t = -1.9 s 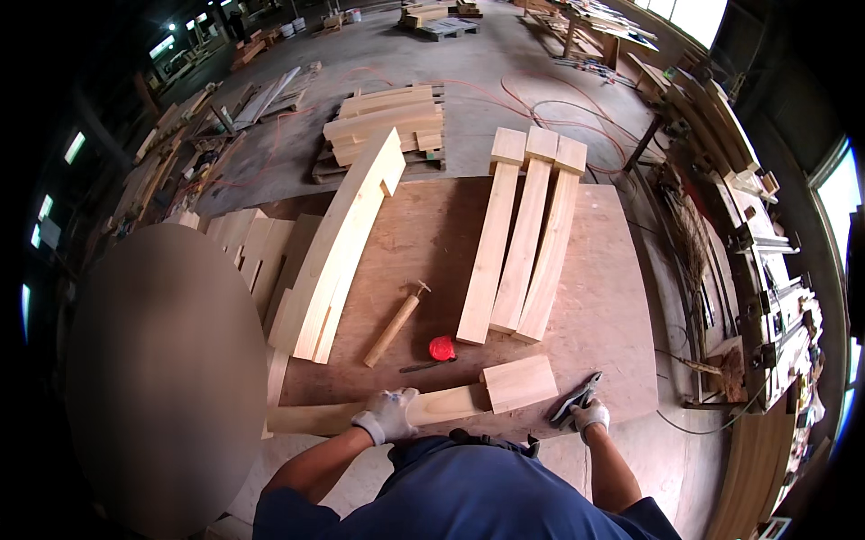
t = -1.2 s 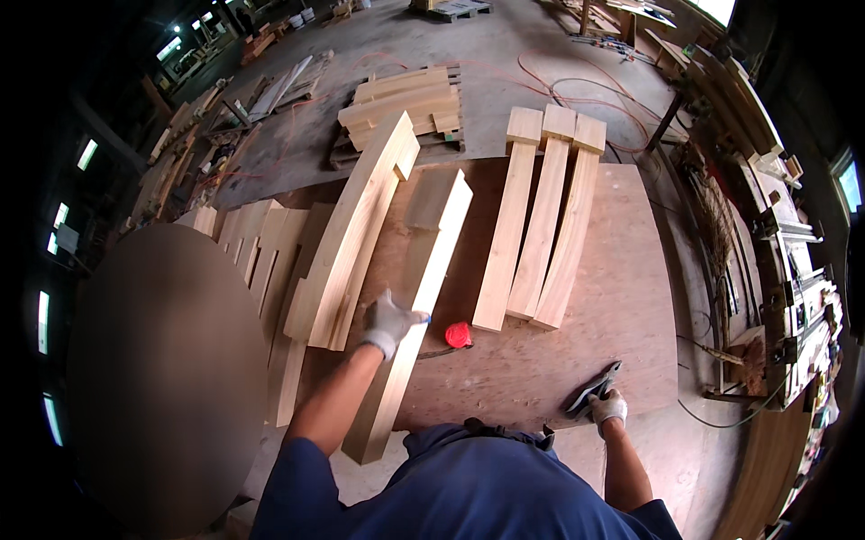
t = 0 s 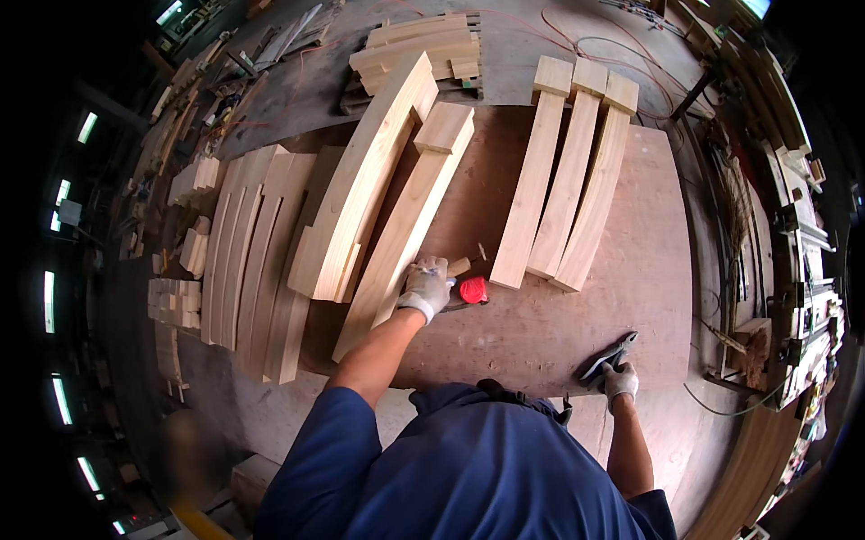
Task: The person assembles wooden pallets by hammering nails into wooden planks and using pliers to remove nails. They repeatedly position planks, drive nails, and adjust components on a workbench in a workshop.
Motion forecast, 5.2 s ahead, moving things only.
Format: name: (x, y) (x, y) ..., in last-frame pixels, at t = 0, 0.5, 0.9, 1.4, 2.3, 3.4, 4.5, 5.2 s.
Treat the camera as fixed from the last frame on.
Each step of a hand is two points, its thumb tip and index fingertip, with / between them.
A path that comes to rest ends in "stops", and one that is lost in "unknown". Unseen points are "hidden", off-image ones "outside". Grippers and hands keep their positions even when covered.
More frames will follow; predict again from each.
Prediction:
curved wooden beam with end block: (408, 227) (408, 227) (408, 227) (419, 219) (476, 165) stops
curved wooden beam with end block: (359, 170) (359, 170) (359, 170) (359, 170) (359, 170) (359, 170) (359, 170) (388, 173)
wooden-handled hammer: (453, 269) (511, 300) (547, 305) (582, 334) (579, 334) (584, 336) (591, 329) (586, 328)
red tape measure: (473, 290) (473, 290) (473, 290) (473, 290) (473, 290) (480, 304) (319, 321) (319, 321)
left hand: (449, 278)/(440, 265) (513, 298)/(510, 299) (464, 307)/(441, 270) (388, 344)/(357, 317) (446, 265)/(421, 239) (487, 315)/(485, 280) (376, 316)/(359, 294) (381, 245)/(345, 224)
right hand: (604, 365)/(613, 370) (555, 353)/(569, 338) (522, 348)/(521, 348) (561, 361)/(566, 362) (560, 361)/(568, 362) (563, 360)/(568, 362) (569, 357)/(573, 357) (565, 357)/(571, 356)

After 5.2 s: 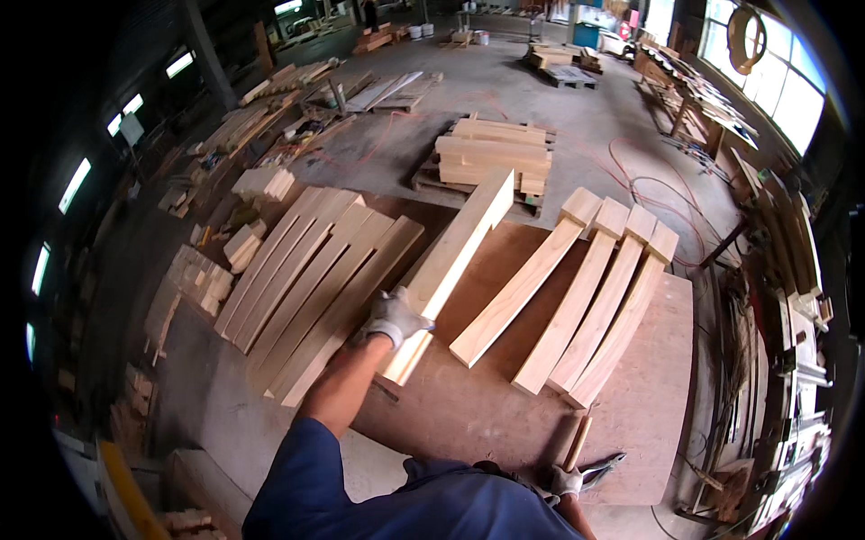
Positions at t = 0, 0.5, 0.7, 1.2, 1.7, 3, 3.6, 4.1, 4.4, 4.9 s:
curved wooden beam with end block: (450, 263) (502, 309) (498, 319) (532, 321) (539, 308) (531, 357) (521, 365) (505, 375) (506, 376) (504, 382)
wooden-handled hammer: (577, 445) (581, 445) (576, 444) (602, 454) (609, 429) (630, 458) (622, 457) (623, 468) (624, 469) (648, 450)
left hand: (426, 323)/(400, 293) (523, 365)/(502, 364) (522, 366)/(503, 366) (544, 402)/(540, 369) (545, 400)/(540, 372) (527, 383)/(549, 352) (520, 364)/(546, 356) (497, 380)/(524, 367) (504, 387)/(540, 374) (507, 402)/(534, 384)
right hand: (553, 466)/(558, 466) (554, 466)/(559, 469) (551, 464)/(556, 469) (565, 469)/(567, 474) (588, 435)/(572, 430) (608, 460)/(598, 461) (602, 465)/(592, 465) (597, 474)/(591, 471) (599, 474)/(594, 471) (623, 455)/(616, 451)

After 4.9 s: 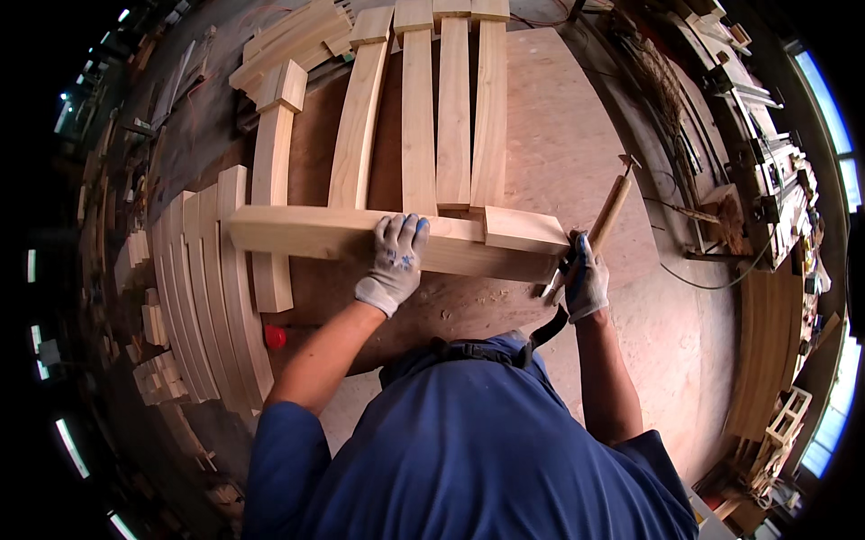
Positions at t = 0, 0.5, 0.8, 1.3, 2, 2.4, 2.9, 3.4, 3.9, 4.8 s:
curved wooden beam with end block: (401, 238) (399, 267) (415, 272) (444, 275) (431, 267) stops
wooden-handled hammer: (607, 219) (591, 232) (605, 222) (636, 209) (628, 196) (626, 299) (569, 279) (567, 276) (570, 269) (557, 276)
left hand: (415, 256)/(424, 221) (414, 285)/(421, 245) (431, 284)/(437, 248) (481, 277)/(481, 252) (457, 281)/(447, 233) (457, 283)/(442, 232) (450, 281)/(432, 233) (453, 279)/(435, 230) (458, 277)/(439, 229) (461, 278)/(443, 231)
right hand: (580, 237)/(571, 236) (567, 254)/(561, 259) (583, 238)/(577, 246) (613, 224)/(612, 241) (605, 216)/(597, 219) (595, 296)/(592, 296) (565, 283)/(554, 293) (566, 273)/(549, 283) (559, 278)/(562, 282) (542, 279)/(544, 282)

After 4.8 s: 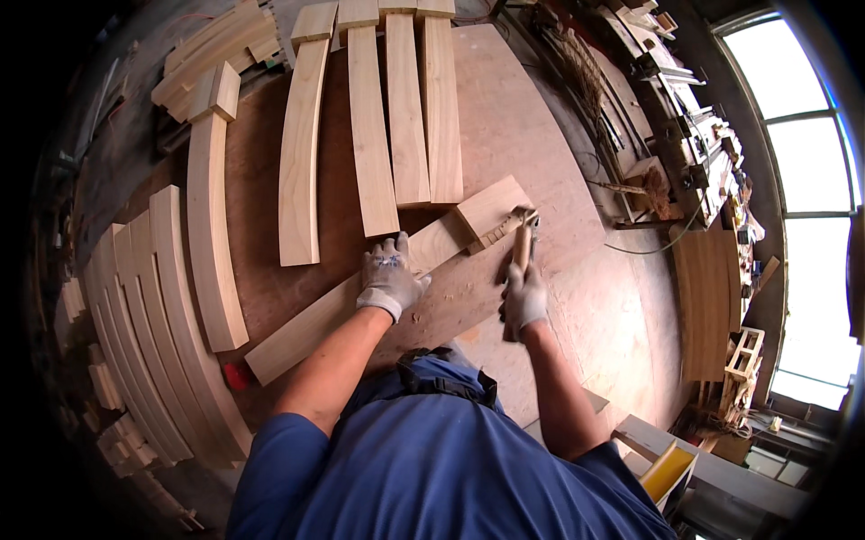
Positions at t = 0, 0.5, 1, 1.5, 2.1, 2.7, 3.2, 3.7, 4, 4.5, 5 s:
curved wooden beam with end block: (393, 273) (394, 272) (392, 273) (390, 274) (392, 272) (382, 281) (341, 307) stops
wooden-handled hammer: (520, 262) (519, 265) (507, 262) (503, 278) (502, 294) (479, 283) (376, 209) (291, 441) hidden hidden hidden
left hand: (426, 277)/(400, 232) (425, 278)/(399, 232) (424, 276)/(400, 232) (425, 275)/(400, 231) (425, 277)/(399, 232) (432, 270)/(408, 226) (367, 374)/(333, 359) (434, 440)/(429, 449) (391, 459)/(390, 459) (383, 480)/(390, 477) (345, 484)/(355, 482)
right hand: (510, 266)/(509, 269) (511, 271)/(511, 273) (500, 269)/(501, 276) (495, 287)/(496, 295) (495, 307)/(497, 302) (471, 310)/(475, 291) (374, 220)/(374, 222) (257, 427)/(261, 420) outside unknown

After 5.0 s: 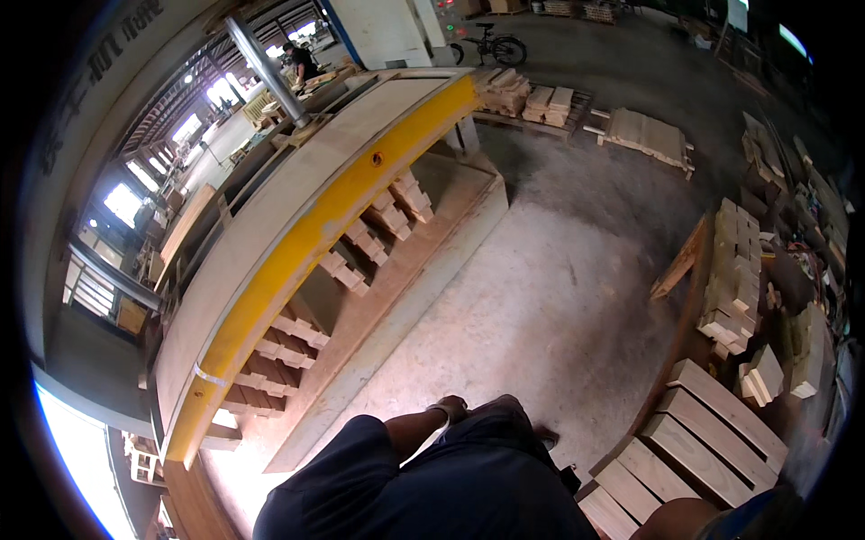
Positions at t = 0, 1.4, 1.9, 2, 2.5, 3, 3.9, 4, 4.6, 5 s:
dark-handled chisel: hidden hidden (784, 371) (784, 371) (784, 371) (784, 371) (784, 371) (784, 371) (776, 388) (781, 363)
left hand: (473, 415)/(464, 413) (605, 319)/(599, 319) (682, 330)/(684, 330) (691, 340)/(694, 340) (707, 343)/(711, 347) (753, 315)/(757, 318) (739, 333)/(742, 330) (750, 344)/(754, 342) (766, 374)/(765, 379) (767, 359)/(763, 361)
right hand: outside/(728, 528) (666, 420)/(692, 424) (668, 402)/(690, 417) (666, 405)/(687, 421) (659, 396)/(680, 426) (660, 394)/(682, 425) (663, 388)/(679, 422) (664, 386)/(678, 421) (662, 386)/(675, 423) (670, 382)/(682, 422)

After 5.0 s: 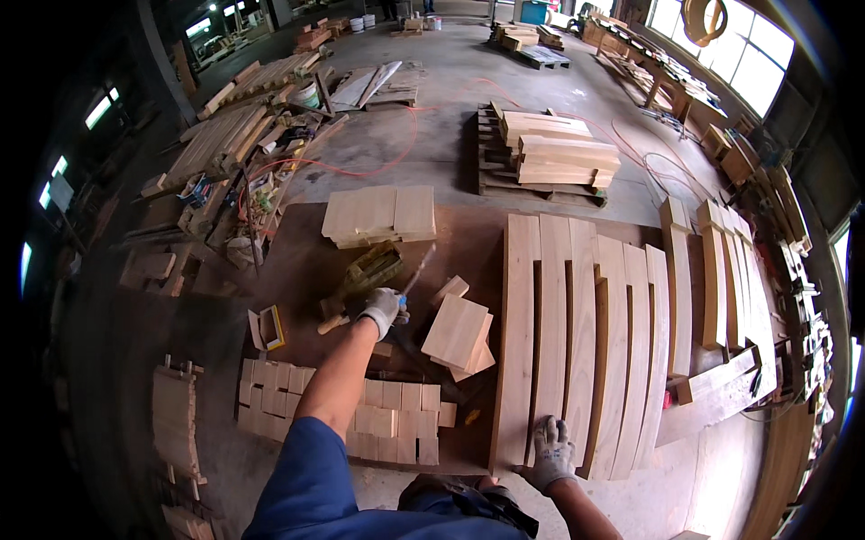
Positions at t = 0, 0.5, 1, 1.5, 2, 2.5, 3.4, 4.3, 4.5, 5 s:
curved wooden beam with end block: (718, 377) (718, 377) (718, 377) (718, 377) (721, 365) (739, 365) (725, 369) stops
dark-handled chisel: (412, 281) (607, 430) (697, 494) (722, 474) (750, 421) (766, 391) (763, 376) (764, 375) (762, 374) (757, 374)
left hand: (403, 295)/(406, 298) (567, 444)/(568, 437) (662, 496)/(662, 483) (702, 430)/(702, 416) (681, 398)/(686, 361) (714, 396)/(725, 367) (731, 376)/(735, 345) unknown
right hand: (511, 467)/(539, 424) (580, 454)/(579, 435) (678, 497)/(676, 495) (703, 481)/(699, 483) (735, 428)/(730, 430) (752, 399)/(746, 402) (749, 387)/(745, 384) (753, 387)/(748, 385) (750, 384)/(746, 382) (744, 381)/(739, 381)

